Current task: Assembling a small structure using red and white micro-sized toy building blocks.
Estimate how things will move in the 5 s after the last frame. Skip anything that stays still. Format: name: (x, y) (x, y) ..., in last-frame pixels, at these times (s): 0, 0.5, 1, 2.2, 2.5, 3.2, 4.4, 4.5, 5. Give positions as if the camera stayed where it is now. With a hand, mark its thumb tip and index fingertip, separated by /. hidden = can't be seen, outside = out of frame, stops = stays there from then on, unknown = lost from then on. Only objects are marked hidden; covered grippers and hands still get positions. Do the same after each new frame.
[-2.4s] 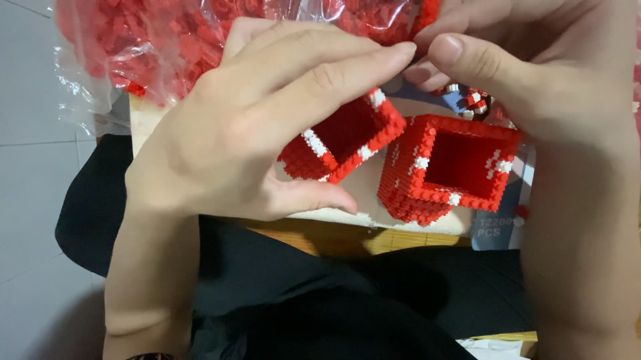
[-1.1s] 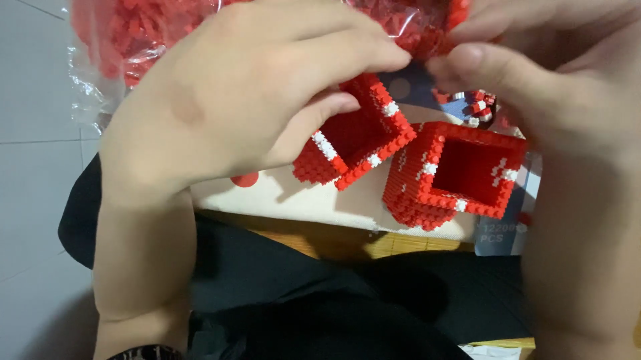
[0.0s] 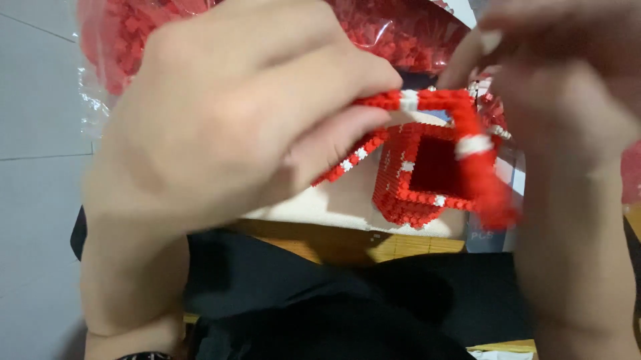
long red and white L-shaped block strip: (471, 143) (522, 133) (561, 112) (556, 186) (554, 175) (465, 128) (375, 181) (372, 185) (373, 198)
short red block strip: hidden (510, 42) (542, 31) (585, 76) (577, 65) (515, 54) (430, 136) (434, 130) (456, 97)
small red block corner piece: (373, 101) hidden hidden hidden hidden outside hidden hidden hidden
left hand: (345, 131)/(353, 121) (389, 156)/(399, 144) (421, 165)/(433, 152) (430, 159)/(445, 140) (433, 161)/(449, 141) (422, 115)/(439, 88) (386, 133)/(386, 115) (375, 134)/(388, 105) (352, 149)/(364, 132)
right hand: (501, 74)/(504, 19) (436, 120)/(457, 97) (466, 93)/(475, 90) (484, 136)/(530, 134) (469, 130)/(529, 108) (451, 84)/(494, 93) (399, 158)/(419, 151) (405, 166)/(424, 146) (431, 148)/(441, 121)

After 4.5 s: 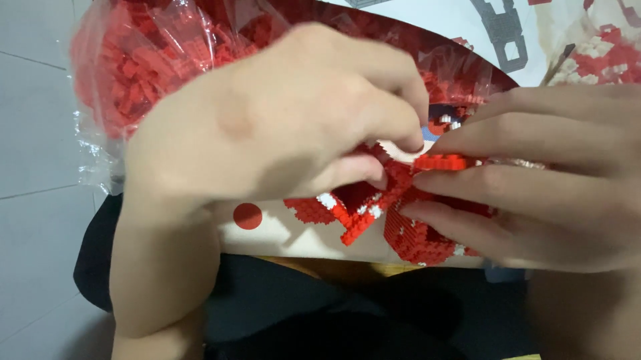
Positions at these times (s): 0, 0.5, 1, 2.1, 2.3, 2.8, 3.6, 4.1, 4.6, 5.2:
long red and white L-shaped block strip: (375, 210) (375, 223) (375, 223) (360, 239) (366, 210) (369, 201) (371, 214) (371, 214) (371, 214) (380, 210)
short red block strip: (441, 162) (464, 124) (516, 38) (468, 93) (417, 113) (411, 121) (436, 108) (569, 31) (570, 45) (464, 161)
left hand: (375, 173)/(389, 144) (351, 189)/(363, 171) (380, 334)/(382, 326) (329, 271)/(334, 251) (334, 236)/(345, 222) (333, 223)/(343, 206) (351, 117)/(362, 88) (397, 102)/(416, 75) (411, 66)/(444, 60) (375, 177)/(407, 169)
right hand: (409, 197)/(429, 181) (436, 177)/(448, 151) (485, 64)/(478, 55) (437, 188)/(441, 120) (420, 204)/(408, 144) (419, 194)/(402, 151) (423, 194)/(425, 141) (558, 63)/outside (507, 70)/(595, 1) (456, 95)/(503, 98)

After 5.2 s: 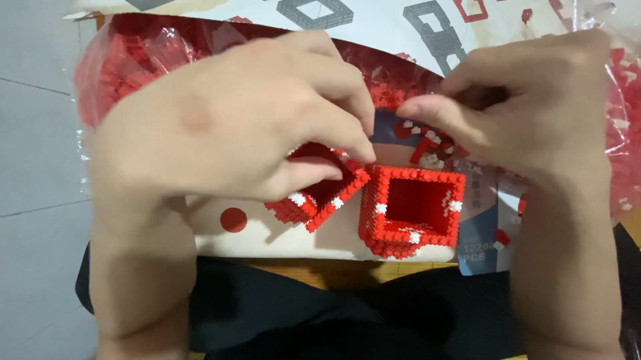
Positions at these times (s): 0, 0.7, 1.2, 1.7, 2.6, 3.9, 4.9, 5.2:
long red and white L-shaped block strip: (338, 202) (615, 26) (599, 7) outside (431, 121) (449, 152) (462, 134) (479, 114)
left hand: (323, 169)/(350, 160) (434, 115)/(419, 120) (451, 120)/(437, 124) (457, 86)/(445, 88) (400, 108)/(411, 97) (429, 143)/(422, 113) (436, 136)/(415, 86) (435, 137)/(407, 79)
right hand: (404, 94)/(445, 93) (586, 50)/(578, 19) outside outside (406, 120)/(436, 107) (421, 155)/(459, 137) (435, 119)/(468, 117) (450, 122)/(494, 93)

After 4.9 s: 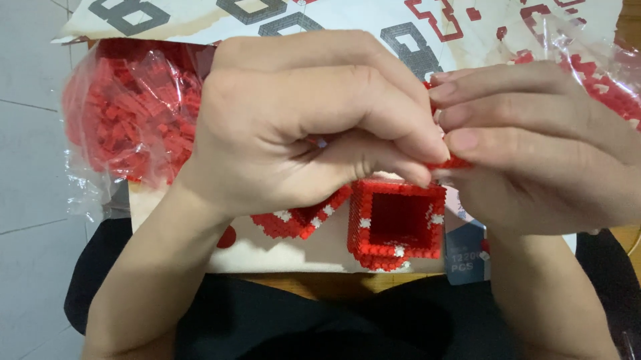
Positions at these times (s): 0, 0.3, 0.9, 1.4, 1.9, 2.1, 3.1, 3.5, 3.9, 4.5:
long red and white L-shaped block strip: (451, 160) (466, 141) (349, 197) (319, 219) (314, 223) (314, 226) (446, 162) (538, 111) (638, 54) (458, 134)
left hand: (424, 166)/(403, 116) (424, 166)/(395, 108) (343, 252)/(298, 180) (297, 231)/(299, 235) (291, 234)/(291, 240) (301, 247)/(293, 247) (338, 241)/(346, 238) (414, 133)/(405, 132) (405, 140)/(402, 140) (412, 172)/(425, 163)
right hand: (424, 145)/(456, 146) (439, 147)/(480, 121) (369, 201)/(400, 167) (356, 204)/(366, 181) (346, 211)/(350, 184) (348, 212)/(351, 189) (520, 138)/(487, 116) (575, 80)/(573, 50) (555, 83)/(593, 50) (447, 158)/(491, 142)

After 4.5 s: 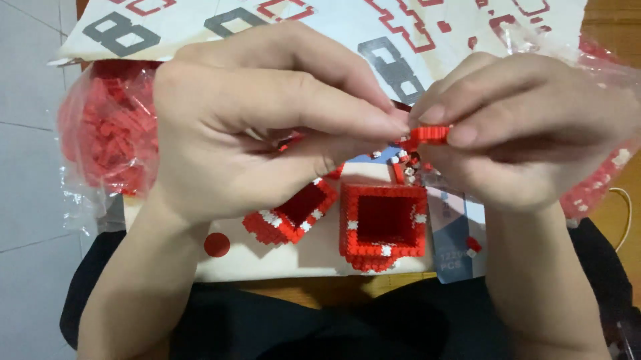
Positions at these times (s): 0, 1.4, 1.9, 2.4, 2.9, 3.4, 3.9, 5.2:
long red and white L-shaped block strip: (431, 133) (424, 189) (434, 186) (433, 176) (571, 92) (540, 83) (637, 66) (297, 229)
left hand: (388, 170)/(399, 160) (347, 172)/(362, 167) (349, 170)/(365, 166) (345, 171)/(364, 166) (361, 152)/(358, 140) (367, 118)/(360, 121) (429, 129)/(409, 124) (293, 252)/(272, 240)
right hand: (424, 156)/(460, 138) (422, 210)/(456, 203) (426, 201)/(470, 196) (428, 198)/(463, 189) (520, 132)/(554, 103) (562, 117)/(593, 57) (614, 97)/(627, 35) (319, 199)/(328, 174)

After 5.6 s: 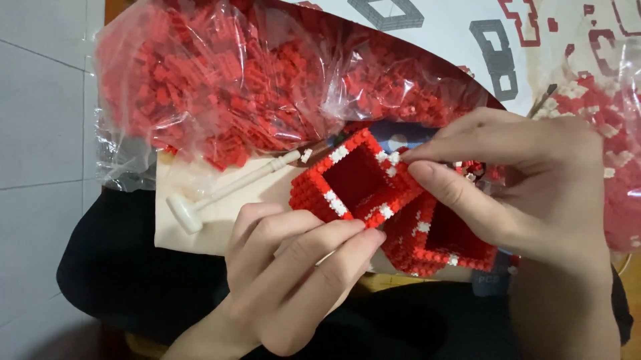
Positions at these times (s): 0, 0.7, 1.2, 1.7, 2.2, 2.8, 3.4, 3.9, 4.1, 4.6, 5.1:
long red and white L-shaped block strip: (387, 210) (385, 213) (381, 214) (383, 216) (382, 216) (381, 215) (427, 265) (473, 279) (485, 283) outside outside
left hand: (369, 231)/(376, 232) (376, 229)/(375, 235) (370, 226)/(369, 231) (370, 229)/(375, 234) (361, 225)/(374, 234) (359, 224)/(372, 232) (399, 279)/(405, 301) (437, 306)/(464, 321) (456, 308)/(481, 320) (461, 133)/(467, 138) (376, 60)/(375, 54)
right hand: (421, 176)/(418, 159) (417, 189)/(412, 170) (414, 190)/(410, 170) (415, 188)/(414, 168) (414, 190)/(413, 168) (438, 149)/(436, 147) (622, 146)/(529, 149) (558, 294)/(504, 224) (519, 272)/(523, 227) outside outside

